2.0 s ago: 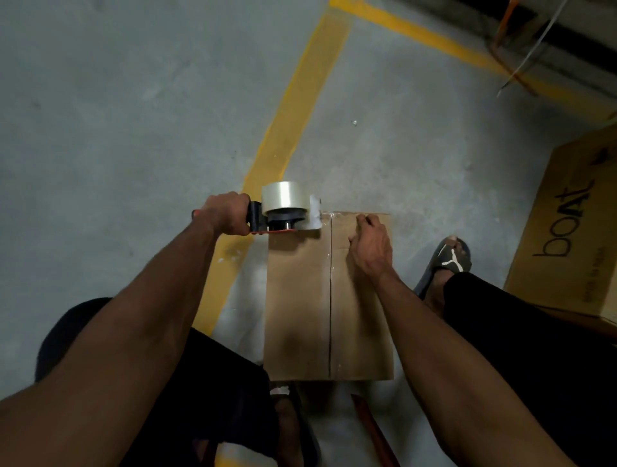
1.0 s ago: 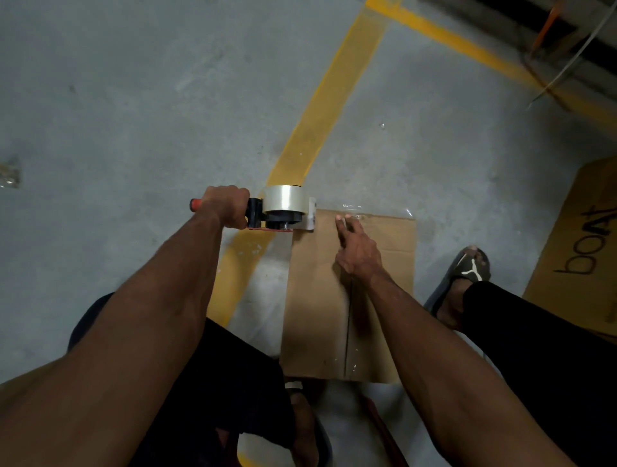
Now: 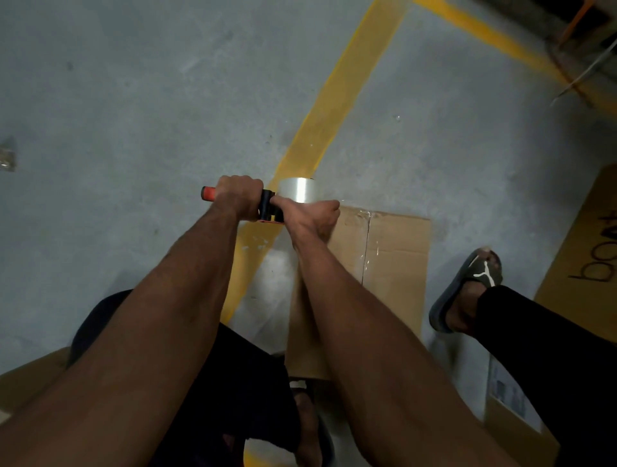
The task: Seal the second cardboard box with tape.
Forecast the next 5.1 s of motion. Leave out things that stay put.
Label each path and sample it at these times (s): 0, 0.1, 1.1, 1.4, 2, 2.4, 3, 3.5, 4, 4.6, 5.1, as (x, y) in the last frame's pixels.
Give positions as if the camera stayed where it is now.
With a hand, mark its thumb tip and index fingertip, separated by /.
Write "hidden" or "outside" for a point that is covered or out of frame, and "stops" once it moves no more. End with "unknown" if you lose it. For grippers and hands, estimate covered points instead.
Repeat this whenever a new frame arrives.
red tape dispenser with clear tape roll: (289, 202) (290, 201) (255, 208) stops
plain brown cardboard box: (361, 295) (361, 296) (362, 292) (362, 292) (362, 293) (361, 293) (361, 294) (360, 294) (363, 294) (363, 296) (372, 266)
left hand: (253, 210)/(251, 196) (250, 212)/(250, 196) (263, 241)/(245, 233) (289, 209)/(286, 205) (321, 216)/(318, 203) (328, 197)/(315, 206) (319, 200)/(314, 211) (323, 197)/(305, 199) (354, 209)/(328, 216) (338, 259)/(320, 229) (328, 301)/(314, 252)
right hand: (270, 193)/(318, 206) (271, 193)/(314, 206) (301, 205)/(322, 209) (307, 201)/(313, 215) (332, 221)/(334, 200) (343, 203)/(346, 209) (409, 209)/(406, 220) (421, 208)/(439, 228) (387, 216)/(395, 218) (392, 281)/(418, 258) (386, 315)/(420, 284)

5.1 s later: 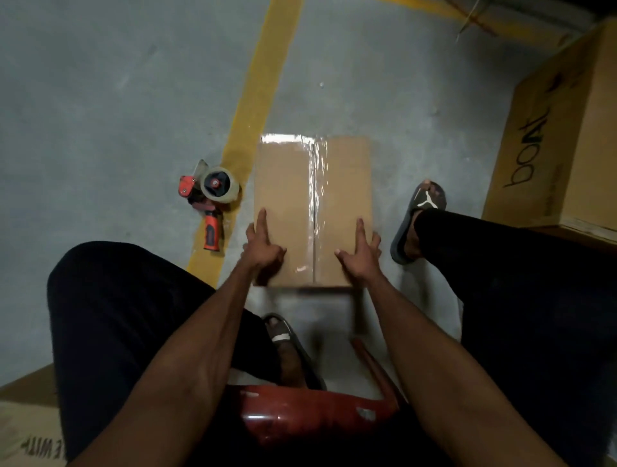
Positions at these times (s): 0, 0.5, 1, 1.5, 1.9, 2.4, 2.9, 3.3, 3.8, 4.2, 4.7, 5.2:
plain brown cardboard box: (313, 212) (322, 195) (329, 195) (322, 183) (324, 183) (327, 194) (321, 225) (312, 228) (321, 246) stops
left hand: (282, 251)/(261, 212) (286, 262)/(257, 233) (305, 255)/(252, 231) (280, 249)/(285, 249) (280, 246)/(281, 246) (268, 242)/(267, 245) (252, 219)/(232, 211) (263, 197)/(237, 179) (277, 232)/(261, 199) (264, 219)/(257, 205) (227, 217)/(202, 217) (221, 206)/(220, 213)
right hand: (337, 252)/(360, 218) (341, 265)/(359, 229) (303, 276)/(332, 246) (299, 232)/(306, 218) (290, 196)/(257, 158) (282, 207)/(259, 144) (306, 206)/(326, 157) (323, 214)/(345, 167) (333, 232)/(362, 189) (305, 233)/(296, 194) (291, 229)/(279, 193) (293, 232)/(279, 192)

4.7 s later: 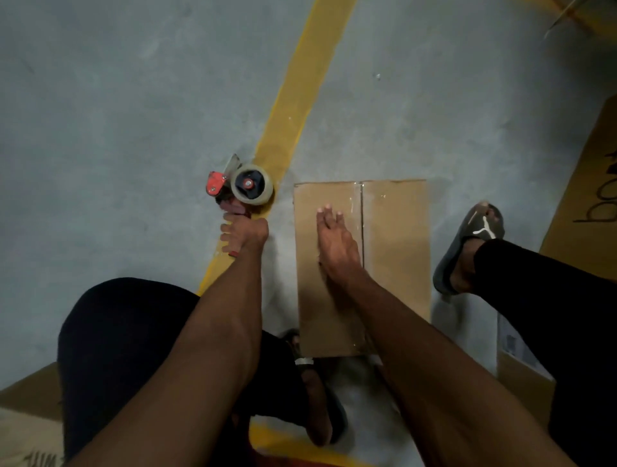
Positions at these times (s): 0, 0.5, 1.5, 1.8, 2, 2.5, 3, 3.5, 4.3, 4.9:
red tape dispenser with clear tape roll: (239, 193) (245, 191) (418, 332) (439, 335) (435, 333) (433, 332) (427, 314) (411, 294) (372, 191) (374, 182)
left hand: (257, 224)/(229, 220) (254, 213)/(250, 219) (412, 398)/(392, 419) (423, 444)/(409, 443) (413, 432)/(404, 428) (408, 426)/(406, 397) (406, 407)/(395, 416) (386, 377)/(373, 373) (334, 206)/(330, 198) (338, 201)/(333, 191)
right hand: (331, 249)/(322, 206) (333, 251)/(322, 205) (482, 334)/(435, 329) (458, 344)/(443, 334) (438, 351)/(426, 331) (450, 337)/(436, 339) (441, 329)/(447, 325) (455, 308)/(456, 317) (434, 185)/(434, 186) (431, 180)/(433, 183)

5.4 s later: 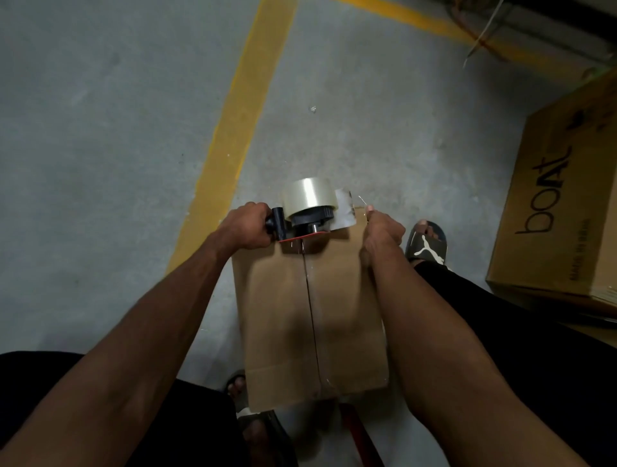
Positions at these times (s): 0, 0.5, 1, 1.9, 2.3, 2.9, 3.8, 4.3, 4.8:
red tape dispenser with clear tape roll: (308, 212) (308, 213) (293, 213) (225, 223) (210, 229) (207, 226) (156, 219) (172, 231) (172, 231)
left hand: (270, 237)/(265, 225) (269, 237)/(265, 224) (246, 240)/(243, 223) (169, 251)/(168, 234) (150, 254)/(152, 236) (152, 250)/(155, 233) (159, 242)/(146, 245) (178, 250)/(160, 255) (228, 236)/(230, 221)
right hand: (366, 206)/(371, 219) (346, 225)/(348, 211) (340, 243)/(335, 216) (273, 256)/(268, 227) (269, 251)/(262, 227) (172, 228)/(233, 223) (222, 230)/(236, 232) (221, 229)/(240, 222) (257, 244)/(256, 219)

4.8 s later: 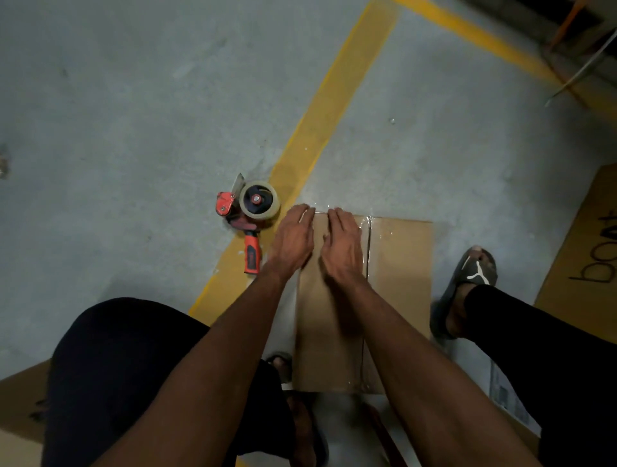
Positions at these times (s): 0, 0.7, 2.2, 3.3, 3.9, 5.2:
plain brown cardboard box: (364, 302) (369, 302) (376, 305) (374, 303) (378, 318) outside
left hand: (306, 224)/(308, 210) (321, 208)/(312, 219) (342, 211)/(293, 200) (338, 219)/(308, 199) (340, 313)/(317, 247) outside
right hand: (330, 237)/(332, 214) (394, 210)/(396, 216) (403, 224)/(442, 213) (391, 223)/(422, 205) (388, 312)/(434, 266) outside

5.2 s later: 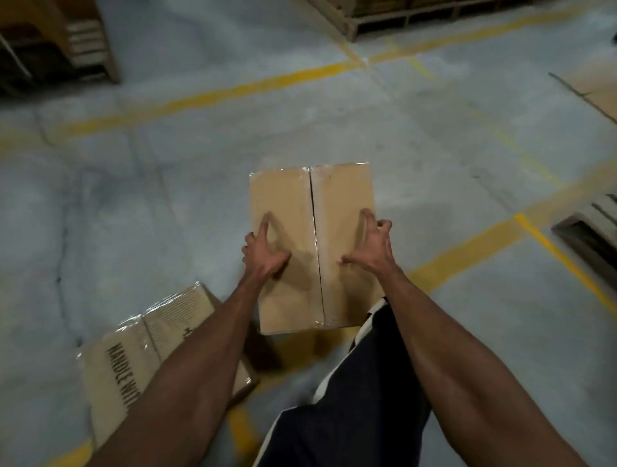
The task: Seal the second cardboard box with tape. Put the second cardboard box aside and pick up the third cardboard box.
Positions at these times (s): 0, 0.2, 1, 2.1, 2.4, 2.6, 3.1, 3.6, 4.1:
plain brown cardboard box: (316, 248) (286, 273) (269, 292) (259, 306) (259, 306) (259, 306) hidden hidden hidden
left hand: (293, 254)/(267, 214) (268, 278)/(242, 243) (255, 302)/(231, 283) (274, 290)/(260, 272) (371, 251)/(367, 229) (513, 301)/(519, 273) outside outside outside
right hand: (334, 261)/(362, 212) (309, 282)/(331, 236) (290, 298)/(303, 266) (297, 279)/(300, 253) (407, 262)/(422, 240) (550, 329)/(584, 311) outside outside outside

